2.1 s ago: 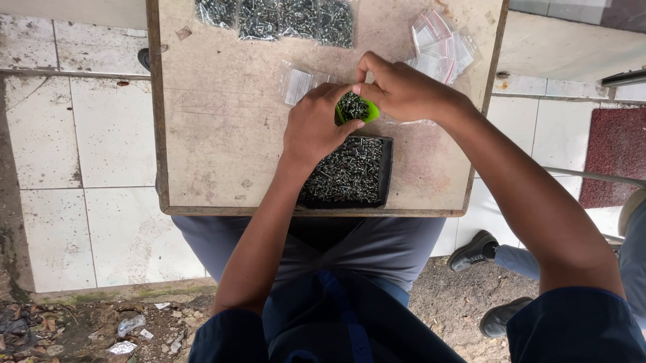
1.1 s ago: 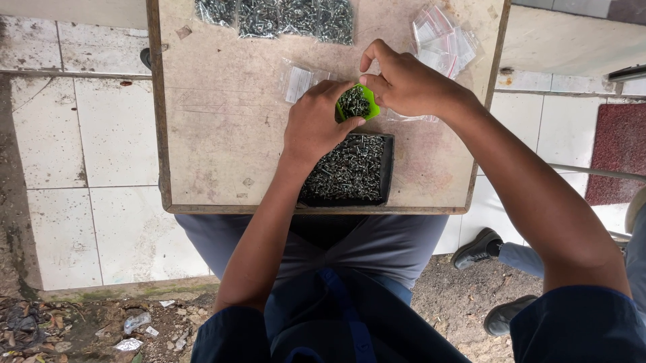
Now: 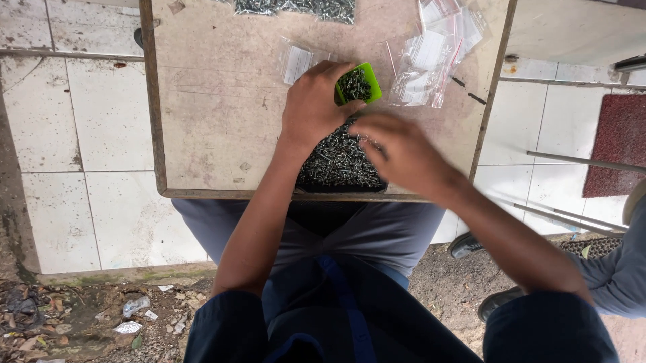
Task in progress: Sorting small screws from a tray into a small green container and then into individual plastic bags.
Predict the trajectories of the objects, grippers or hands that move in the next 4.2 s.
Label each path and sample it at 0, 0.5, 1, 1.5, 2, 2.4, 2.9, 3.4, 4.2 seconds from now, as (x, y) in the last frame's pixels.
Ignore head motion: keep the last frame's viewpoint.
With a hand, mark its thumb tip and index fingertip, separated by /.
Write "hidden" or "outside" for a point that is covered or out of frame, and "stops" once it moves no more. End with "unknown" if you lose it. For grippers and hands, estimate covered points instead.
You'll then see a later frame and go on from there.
left hand: (363, 105)/(356, 62) (365, 104)/(353, 64) (363, 105)/(355, 62) (363, 106)/(353, 63) (353, 88)/(353, 66) (350, 79)/(349, 70) (342, 75)/(347, 70) stops
right hand: (361, 143)/(349, 132) (356, 157)/(346, 152) (369, 155)/(367, 142) (366, 128)/(355, 133) (358, 144)/(349, 148) (366, 89)/(374, 82) (387, 77)/(374, 61) (364, 71)/(371, 61) (381, 67)/(383, 52)

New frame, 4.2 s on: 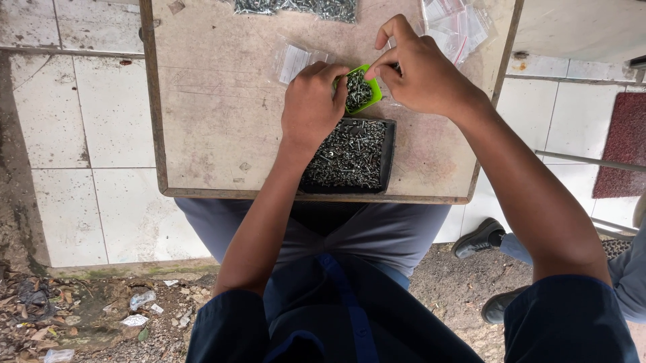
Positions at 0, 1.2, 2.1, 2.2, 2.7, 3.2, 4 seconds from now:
small green container: (359, 90) (359, 89) (361, 89) (361, 89) (369, 87) (373, 85) (365, 86)
left hand: (344, 78)/(348, 70) (342, 76)/(347, 68) (343, 75)/(348, 69) (342, 76)/(348, 69) (357, 82)/(353, 93) (369, 103)/(362, 103) (364, 85)/(364, 75)
right hand: (381, 68)/(382, 52) (379, 59)/(366, 44) (395, 53)/(375, 41) (396, 45)/(384, 35) (414, 77)/(406, 71) (389, 112)/(379, 111) (388, 99)/(381, 98)

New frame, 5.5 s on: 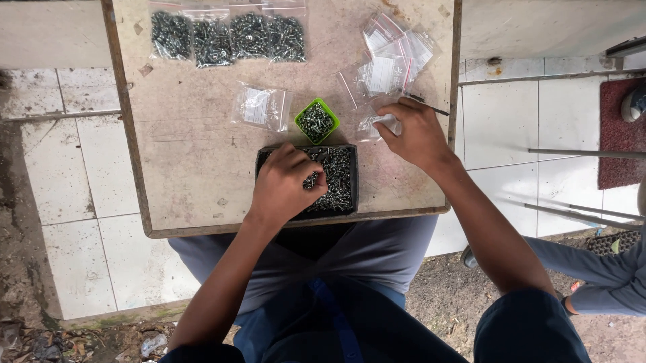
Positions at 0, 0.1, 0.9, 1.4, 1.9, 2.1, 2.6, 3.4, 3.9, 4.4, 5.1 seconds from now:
clear zip bag with white label: (378, 127) (376, 136) (355, 154) stops
left hand: (317, 172)/(319, 173) (315, 175)/(316, 175) (313, 176)/(313, 177) (305, 174)/(306, 181) (306, 171)/(306, 179) (304, 171)/(305, 179) (301, 167)/(300, 172) (289, 173)/(293, 172) (304, 194)/(303, 196) (311, 197)/(310, 197) (303, 195)/(305, 193)
right hand: (376, 124)/(376, 112) (376, 118)/(377, 108) (327, 118)/(326, 115) (333, 109)/(333, 106) (324, 113)/(314, 105) (329, 110)/(311, 101) (332, 114)/(320, 109) (335, 186)/(329, 184) (336, 196)/(329, 186) (333, 170)/(329, 171) (327, 197)/(321, 188)

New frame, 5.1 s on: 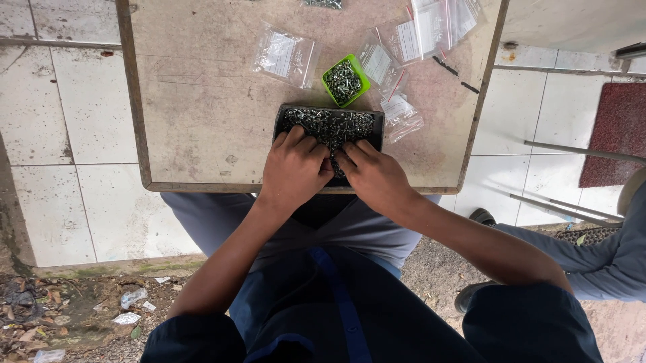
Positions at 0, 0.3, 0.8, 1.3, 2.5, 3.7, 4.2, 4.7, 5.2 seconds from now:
small green container: (345, 81) (345, 81) (343, 83) (336, 83) (327, 85) (326, 80) (329, 83) (332, 85) (334, 90)
handful of small screws: hidden hidden (351, 156) (358, 142) hidden hidden hidden hidden hidden
left hand: (319, 160)/(321, 159) (322, 156)/(323, 156) (329, 72)/(337, 58) (319, 89)/(320, 62) (322, 85)/(320, 62) (321, 82)/(328, 65) (323, 86)/(329, 76) stops
right hand: (343, 165)/(338, 155) (346, 162)/(339, 160) (355, 158)/(352, 147) (355, 126)/(346, 130) (333, 77)/(341, 86) (329, 85)/(336, 82) (327, 84)/(343, 83) (331, 86)/(341, 82) (335, 85)/(340, 80)

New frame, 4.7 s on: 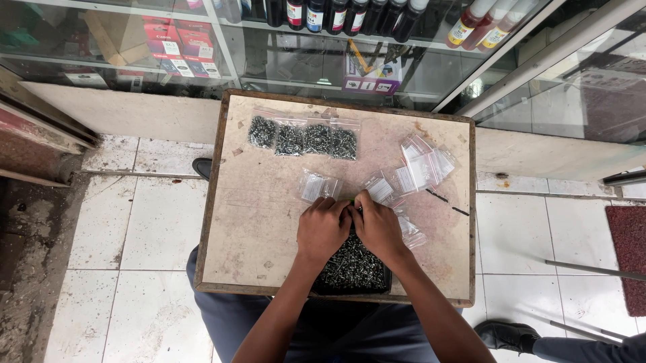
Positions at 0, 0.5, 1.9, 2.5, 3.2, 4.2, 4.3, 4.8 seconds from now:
right hand: (350, 210)/(358, 207) (352, 209)/(356, 206) (361, 208)/(350, 196) (357, 206)/(350, 197) (354, 208)/(351, 199) (354, 198)/(352, 193) (355, 199)/(353, 193) (355, 203)/(354, 198)

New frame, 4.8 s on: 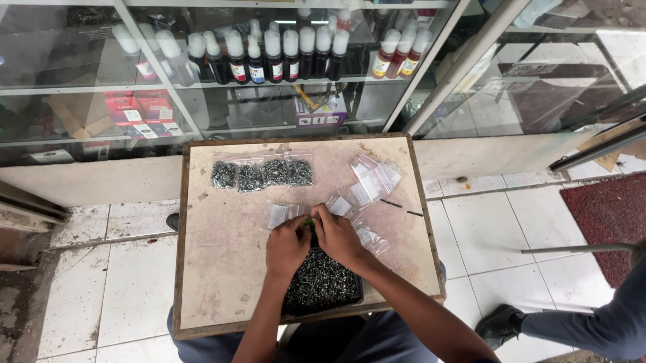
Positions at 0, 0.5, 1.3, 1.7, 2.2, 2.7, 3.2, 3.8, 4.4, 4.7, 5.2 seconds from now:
left hand: (306, 228)/(309, 216) (306, 227)/(309, 223) (298, 222)/(304, 220) (295, 223)/(303, 221) stops
right hand: (314, 221)/(313, 217) (321, 220)/(324, 214) (317, 227)/(308, 209) (322, 222)/(310, 206) (327, 224)/(311, 212) (329, 219)/(315, 208) (323, 223)/(310, 211) (328, 245)/(321, 245) (313, 230)/(311, 227) (328, 243)/(325, 242) (323, 264)/(320, 264)

